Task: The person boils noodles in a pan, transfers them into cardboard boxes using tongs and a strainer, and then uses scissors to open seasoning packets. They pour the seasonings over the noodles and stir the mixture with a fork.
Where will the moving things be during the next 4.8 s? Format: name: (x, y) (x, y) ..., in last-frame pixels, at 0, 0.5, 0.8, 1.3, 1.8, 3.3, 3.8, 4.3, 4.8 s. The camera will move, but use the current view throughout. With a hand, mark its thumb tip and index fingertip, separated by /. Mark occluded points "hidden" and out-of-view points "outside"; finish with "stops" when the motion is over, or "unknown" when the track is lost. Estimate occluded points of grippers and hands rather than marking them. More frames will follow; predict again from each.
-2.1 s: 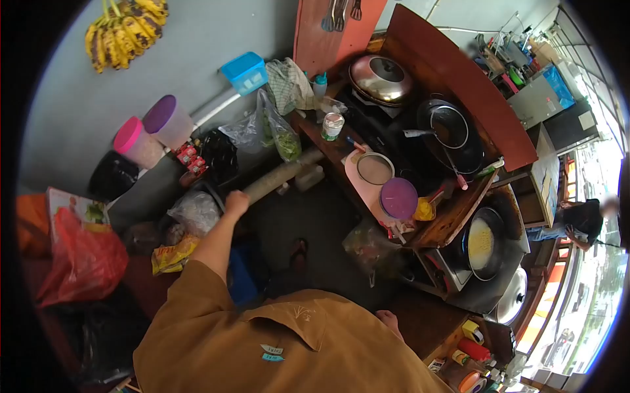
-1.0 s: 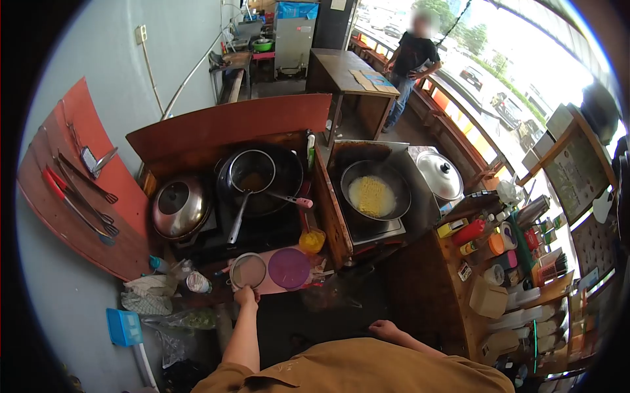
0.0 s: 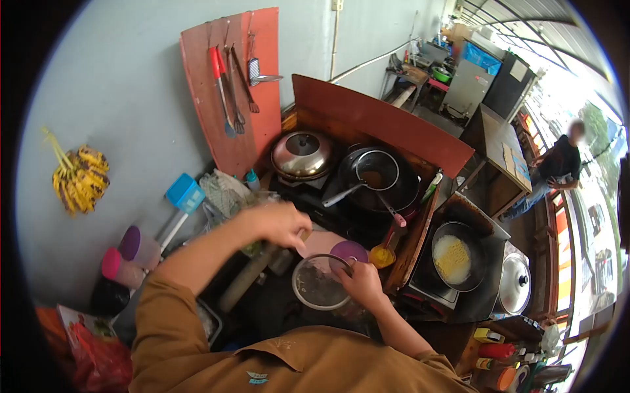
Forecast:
round metal mesh strainer: (322, 282) (336, 267) (324, 261) (326, 252) (356, 279) (427, 334) (419, 318) (417, 313) (416, 311)
metal tongs with slotted tips: (242, 81) (242, 81) (245, 92) (247, 77) (276, 94) (456, 256) (451, 258) (467, 264) (466, 248)
left hand: (296, 238)/(301, 221) (241, 68)/(241, 68) (241, 69)/(244, 65) (247, 64)/(246, 63) (258, 78)/(265, 73) (451, 254)/(447, 252) (449, 253)/(438, 252) (463, 264)/(459, 255) (466, 238)/(462, 237)
right hand: (339, 271)/(345, 270) (351, 270)/(347, 274) (339, 266)/(335, 269) (339, 260)/(335, 262) (376, 281)/(361, 280) (435, 329)/(434, 333) (426, 315)/(425, 318) (424, 311)/(423, 314) (423, 310)/(422, 313)

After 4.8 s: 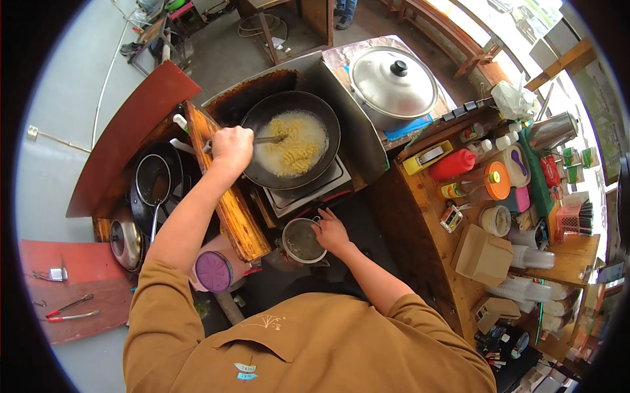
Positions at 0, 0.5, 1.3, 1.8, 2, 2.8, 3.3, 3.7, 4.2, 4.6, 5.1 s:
round metal mesh strainer: (304, 241) (310, 238) (312, 234) (349, 245) (363, 249) (351, 190) (312, 143) (306, 130) (312, 115) (309, 115) (309, 123)
metal tongs with slotted tips: (264, 140) (270, 126) (251, 129) (272, 132) (251, 147) (272, 138) (243, 119) (238, 122) (268, 141) (260, 141) (221, 132)
portion of yellow noodles: (285, 130) (288, 125) (284, 119) (291, 135) (295, 139) (306, 125) (286, 100) (300, 133) (307, 116) (303, 118) (303, 125)
left hand: (243, 140)/(242, 143) (247, 131)/(244, 130) (231, 142)/(224, 145) (252, 136)/(249, 139) (225, 149)/(223, 153) (258, 154)/(254, 149) (226, 137)/(221, 131) (211, 126)/(208, 124) (257, 155)/(245, 150) (237, 145)/(238, 149) (202, 151)/(198, 152)
right hand: (314, 226)/(319, 226) (313, 227)/(317, 222) (325, 221)/(329, 222) (369, 244)/(369, 246) (382, 250)/(381, 250) (377, 197)/(372, 212) (324, 149)/(320, 164) (323, 142)/(318, 151) (331, 124)/(325, 133) (330, 124)/(324, 133) (330, 131)/(325, 140)

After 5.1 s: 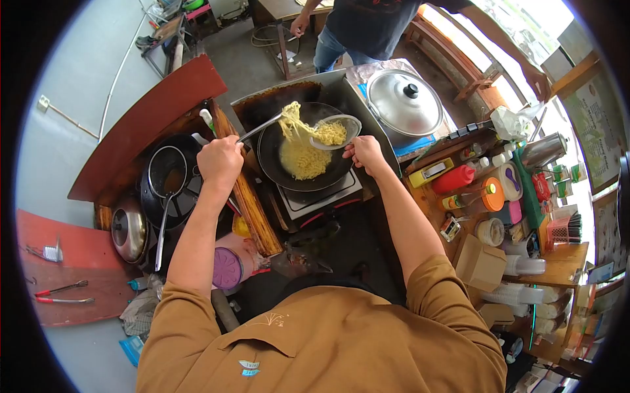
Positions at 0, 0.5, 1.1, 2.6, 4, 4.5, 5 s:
round metal mesh strainer: (335, 132) (311, 140) (320, 136) (311, 133) (328, 141) (344, 149) (503, 245)
metal tongs with slotted tips: (260, 129) (272, 120) (268, 149) (265, 140) (294, 132) (309, 156) (484, 241)
portion of yellow noodles: (330, 134) (307, 141) (315, 137) (305, 132) (316, 138) (323, 139) (477, 227)
left hand: (239, 143)/(234, 144) (250, 136)/(244, 136) (245, 146)/(242, 147) (243, 147)/(235, 147) (262, 146)/(261, 128) (277, 178)/(267, 157) (461, 250)/(470, 228)
right hand: (353, 140)/(348, 149) (330, 148)/(326, 156) (339, 145)/(333, 152) (332, 144)/(325, 152) (344, 155)/(334, 163) (358, 165)/(349, 173) (512, 268)/(503, 273)

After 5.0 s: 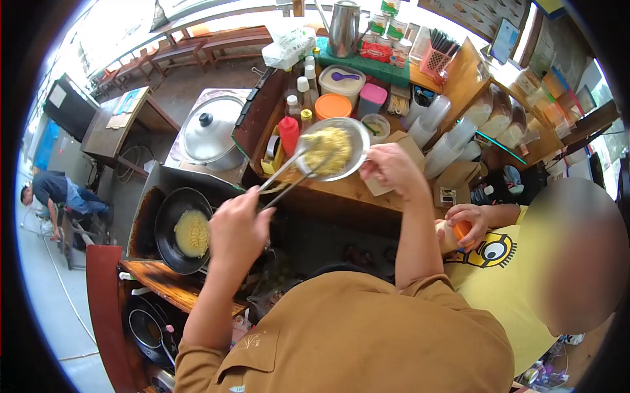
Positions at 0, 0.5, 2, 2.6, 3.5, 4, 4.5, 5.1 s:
round metal mesh strainer: (333, 149) (385, 151) (408, 144) (371, 146) (236, 222) (244, 235) (250, 238) (250, 246)
metal tongs with slotted tips: (285, 180) (339, 163) (360, 170) (181, 264) (168, 265) (166, 243) (161, 257) (171, 245)
portion of yellow noodles: (328, 151) (379, 160) (371, 168) stops
portion of yellow noodles: (194, 234) (194, 234) (194, 234) (194, 234) (181, 245) (174, 231) (187, 242) (179, 237)
left hand: (269, 211)/(258, 188) (342, 187)/(339, 183) (340, 184)/(339, 175) (182, 286)/(172, 284) (158, 278)/(159, 280) (161, 257)/(161, 258) (156, 274)/(156, 273) (165, 264)/(163, 261)
right hand: (368, 152)/(364, 166) (394, 152)/(395, 152) (423, 153)/(423, 155) (388, 154)/(390, 164) (259, 217)/(263, 229) (266, 230)/(270, 242) (274, 234)/(277, 245) (274, 243)/(278, 254)

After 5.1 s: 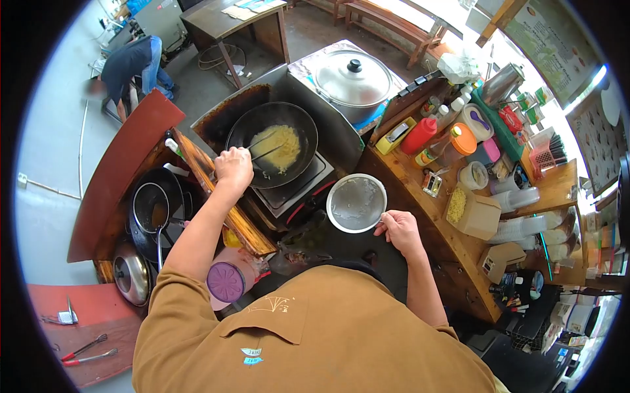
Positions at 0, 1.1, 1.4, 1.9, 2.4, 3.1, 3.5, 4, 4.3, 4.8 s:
round metal mesh strainer: (356, 203) (305, 156) (283, 154) (286, 149) (285, 134) (285, 143) (285, 132) (304, 136) (302, 135) (293, 126)
metal tongs with slotted tips: (262, 148) (247, 134) (227, 125) (221, 146) (238, 147) (228, 135) (231, 174) (265, 165) (265, 181) (227, 238)
portion of yellow noodles: (278, 146) (272, 125) (259, 108) (281, 149) (278, 136) (279, 142) (278, 129) (300, 134) (296, 132) (289, 124)
left hand: (242, 162)/(240, 158) (230, 152)/(227, 151) (204, 151)/(201, 143) (197, 167)/(192, 159) (227, 164)/(216, 162) (203, 150)/(197, 144) (214, 197)/(207, 189) (242, 198)/(235, 182) (251, 211)/(241, 197) (239, 277)/(221, 272)
right hand: (384, 215)/(378, 226) (324, 162)/(320, 173) (300, 158)/(296, 167) (302, 157)/(298, 164) (314, 131)/(312, 142) (309, 151)/(304, 160) (309, 145)/(302, 155) (323, 149)/(315, 158) (324, 149)/(317, 157) (321, 137)/(316, 144)

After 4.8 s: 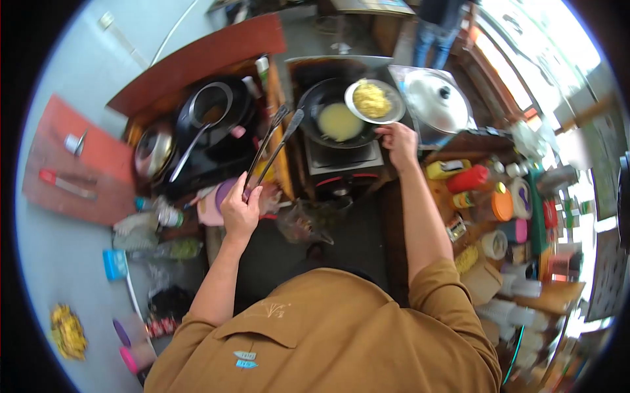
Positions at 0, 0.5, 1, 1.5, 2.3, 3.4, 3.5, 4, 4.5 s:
round metal mesh strainer: (374, 101) (367, 105) (368, 103) (370, 102) (352, 100) (352, 94) (350, 95) (354, 98) (352, 102)
metal tongs with slotted tips: (270, 149) (203, 198) (219, 225) (149, 184) (81, 159) (76, 179) stops
portion of yellow noodles: (371, 99) (362, 103) (363, 102) (364, 101) (346, 99) (347, 94) (344, 94) (350, 98) (348, 102)
left hand: (256, 189)/(243, 176) (192, 226)/(183, 214) (215, 244)/(206, 236) (118, 200)/(113, 192) (61, 154)/(62, 149) (58, 166)/(60, 162) (61, 170)/(62, 162) (248, 205)/(224, 182) (240, 209)/(220, 189)
right hand: (392, 122)/(384, 126) (389, 123)/(381, 127) (389, 123)/(382, 126) (391, 119)/(386, 123) (368, 121)/(361, 123) (370, 114)/(364, 118) (368, 114)/(363, 117) (375, 117)/(370, 120) (373, 117)/(368, 122)

